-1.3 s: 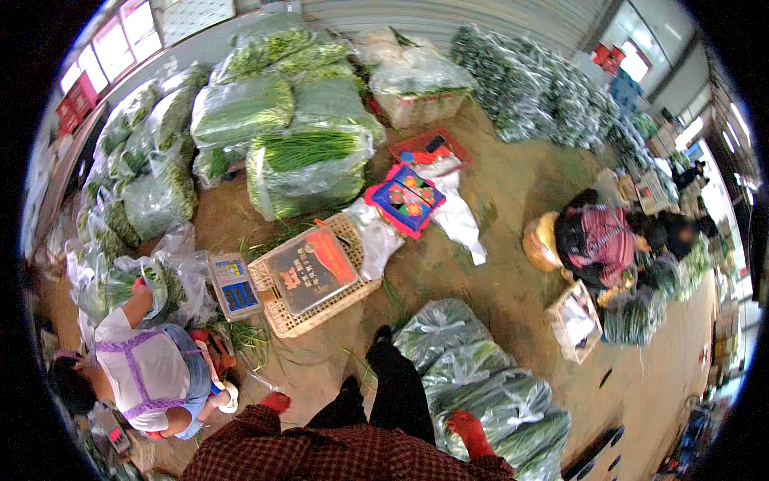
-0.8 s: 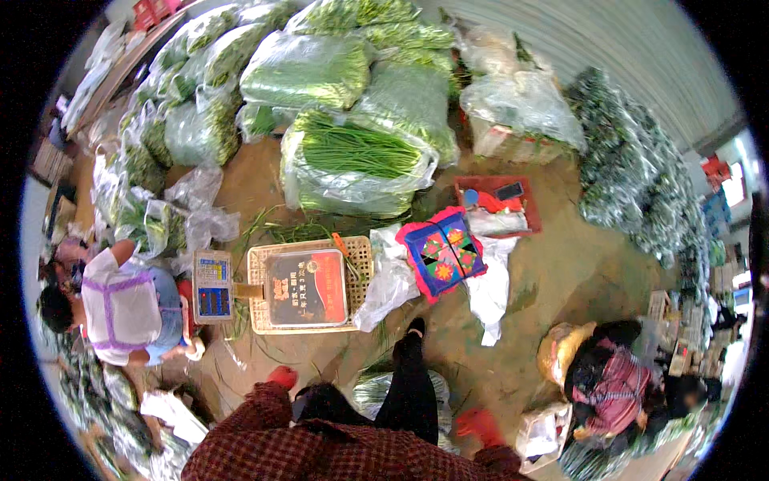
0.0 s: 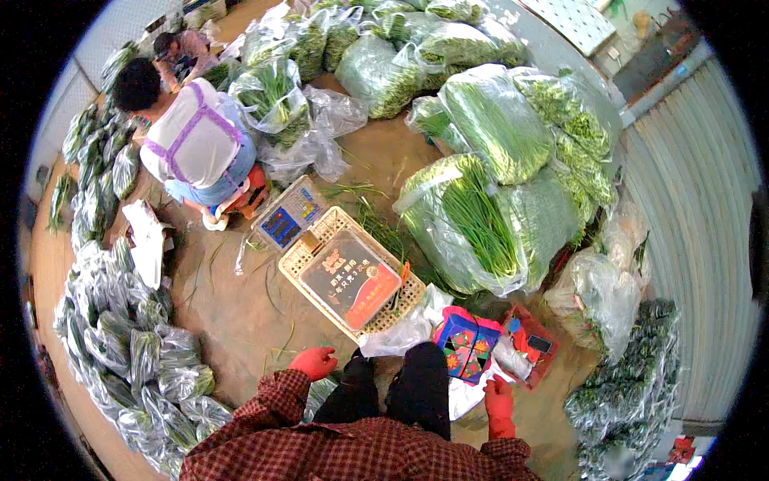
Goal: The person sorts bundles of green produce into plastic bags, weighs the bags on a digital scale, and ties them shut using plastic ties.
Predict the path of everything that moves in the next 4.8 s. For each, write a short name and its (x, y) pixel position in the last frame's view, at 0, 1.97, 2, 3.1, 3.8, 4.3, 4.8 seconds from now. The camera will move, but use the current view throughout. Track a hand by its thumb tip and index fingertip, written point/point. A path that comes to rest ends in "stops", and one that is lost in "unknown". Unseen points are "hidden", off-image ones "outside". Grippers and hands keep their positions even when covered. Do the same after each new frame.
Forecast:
clear plastic bag: (396, 334) (389, 336) (389, 338) (389, 367) (369, 364) (366, 319) (382, 286)
orange-handled cutter: (402, 278) (403, 299) (403, 298) (391, 272) stops
left hand: (334, 362)/(331, 352) (418, 301)/(417, 302) (415, 301)/(414, 302) (363, 402)/(357, 399) (345, 425)/(328, 414) (321, 376)/(315, 370) (351, 299)/(343, 302)
right hand: (487, 383)/(493, 376) (416, 290)/(410, 295) (415, 290)/(409, 294) (411, 321)/(403, 317) (417, 295)/(386, 305) (424, 260)/(397, 279) (396, 262)/(392, 257)

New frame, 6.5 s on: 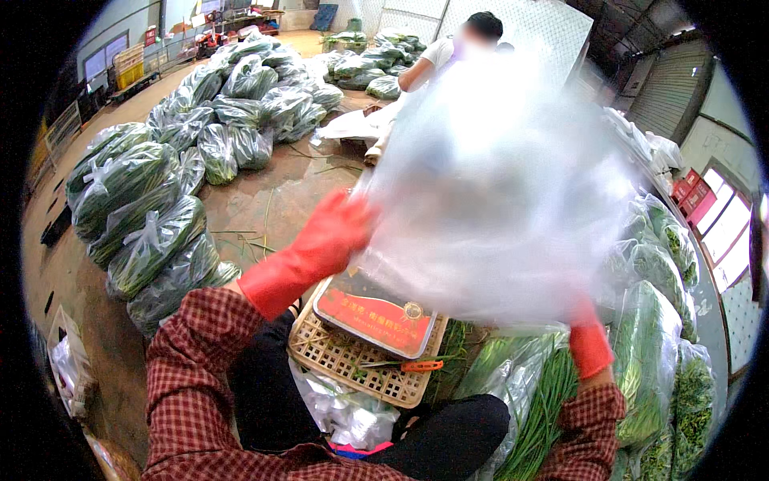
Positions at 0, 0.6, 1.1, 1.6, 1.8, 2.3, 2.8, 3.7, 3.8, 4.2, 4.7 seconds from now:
clear plastic bag: (493, 198) (404, 277) (385, 272) (389, 278) stops
bunch of green chives: (543, 415) (543, 415) (543, 415) (543, 415) (543, 415) (543, 415) (535, 424) (561, 421) (572, 442) (564, 440) (525, 432)
left hand: (353, 216)/(369, 198) (311, 160)/(298, 150) (309, 201)/(298, 181) unknown
right hand: (565, 268)/(562, 244) (493, 234)/(492, 242) (429, 315)/(423, 284) (619, 426)/(618, 417) (536, 480)/(538, 477) outside (518, 475)/(540, 472) (529, 468)/(550, 460) (541, 474)/(553, 467) (558, 467)/(563, 456) (526, 478)/(527, 475)

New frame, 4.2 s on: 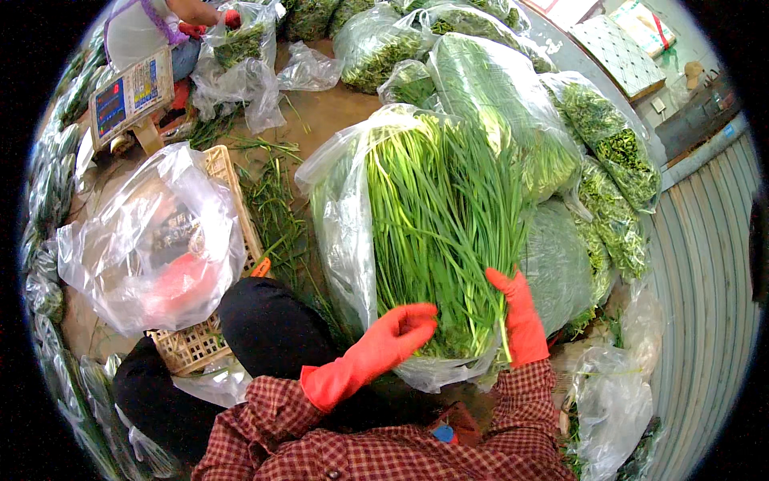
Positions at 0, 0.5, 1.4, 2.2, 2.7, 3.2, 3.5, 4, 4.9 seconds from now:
bunch of green chives: (475, 234) (427, 250) (426, 244) (417, 260) (391, 262) (427, 260) (503, 261) (493, 280) (472, 300)
left hand: (428, 331)/(428, 311) (396, 298)/(408, 299) (406, 309)/(392, 301) (396, 306)/(400, 301) (403, 329)/(412, 322) (417, 352)/(411, 314) (456, 403)/(453, 346) (433, 337)/(415, 336) (428, 371)/(424, 366)
right hand: (486, 275)/(486, 255) (470, 297)/(469, 290) (457, 284)/(467, 268) (478, 282)/(476, 286) (451, 303)/(433, 299) (411, 345)/(419, 310) (462, 336)/(453, 316) (489, 330)/(465, 312) (466, 346)/(439, 335)

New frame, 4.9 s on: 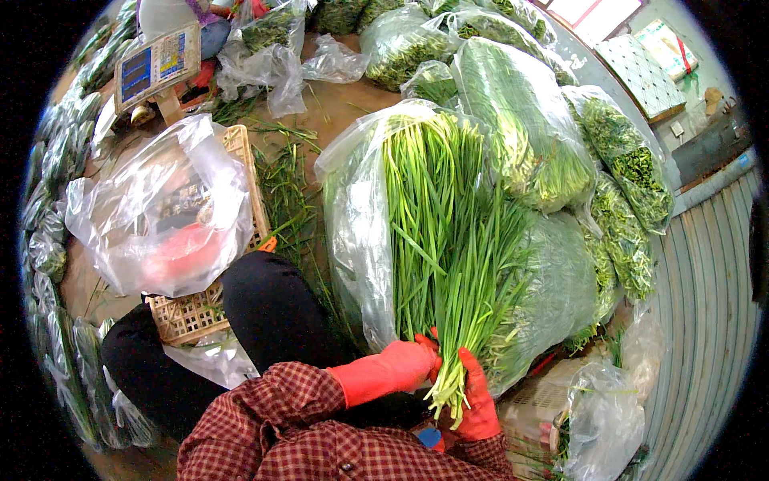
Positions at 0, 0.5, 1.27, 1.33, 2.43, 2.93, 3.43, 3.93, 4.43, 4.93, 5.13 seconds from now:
bunch of green chives: (475, 301) (548, 310) (455, 165) (441, 161) (416, 185) (413, 192) (382, 207) (400, 212) (371, 193) stops
left hand: (423, 368)/(419, 363) (422, 279)/(452, 260) (321, 177)/(321, 156) (303, 168)/(300, 147) (372, 195)/(363, 190) (350, 189)/(337, 182) (260, 166)/(262, 166) unknown
right hand: (463, 346)/(438, 333) (571, 377)/(527, 346) (488, 290)/(425, 228) (473, 292)/(409, 234) (437, 314)/(397, 283) (433, 298)/(383, 256) (414, 289)/(370, 261) (412, 303)/(378, 271) (394, 294)/(365, 280) (376, 313)/(349, 263) (383, 311)/(353, 261)

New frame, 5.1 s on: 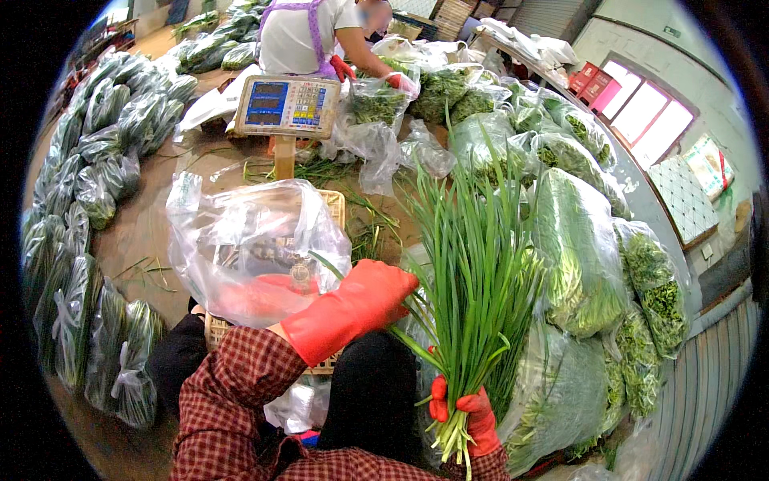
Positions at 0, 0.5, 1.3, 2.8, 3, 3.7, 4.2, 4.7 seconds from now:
clear plastic bag: (258, 250) (258, 250) (258, 250) (285, 252) (275, 231) (250, 245) (252, 270) (252, 270)
bunch of green chives: (471, 310) (471, 311) (458, 318) (227, 246) (295, 222) (264, 253) (263, 265) (263, 265)
large open bag of chives: (481, 349) (481, 349) (481, 349) (481, 349) (481, 349) (481, 349) (481, 349) (479, 319)
left hand: (400, 315)/(400, 289) (427, 334)/(426, 323) (395, 303)/(398, 304) (180, 216)/(171, 209) (154, 189)/(149, 179) (121, 211)/(111, 188) (346, 315)/(362, 275) (458, 295)/(451, 258)
right hand: (466, 403)/(439, 359) (469, 404)/(441, 365) (467, 398)/(443, 376) (281, 267)/(258, 237) (334, 263)/(328, 242) (372, 227)/(368, 214) (485, 308)/(516, 298) (523, 290)/(537, 298)

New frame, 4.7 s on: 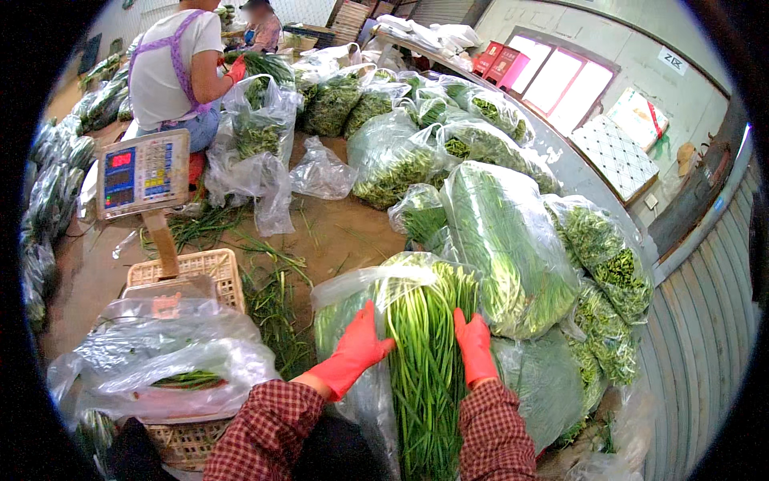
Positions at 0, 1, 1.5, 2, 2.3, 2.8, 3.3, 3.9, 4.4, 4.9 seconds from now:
large open bag of chives: (415, 355) (403, 365) (409, 376) (410, 383) (404, 390) (431, 425) (421, 406) stops
left hand: (382, 341)/(363, 301) (328, 291)/(317, 296) (351, 365)/(339, 371) (347, 351)/(357, 357) (342, 382)/(348, 392) (397, 469)/(396, 466) (390, 447)/(404, 433) (348, 385)/(356, 359) (371, 370)/(368, 365) (424, 396)/(422, 375)
right hand: (457, 311)/(475, 313) (488, 301)/(493, 292) (474, 425)/(481, 427) (469, 417)/(470, 423) (466, 435)/(471, 427) (499, 472)/(503, 465) (512, 405)/(510, 397) (492, 328)/(483, 332) (426, 368)/(464, 343) (438, 379)/(466, 354)

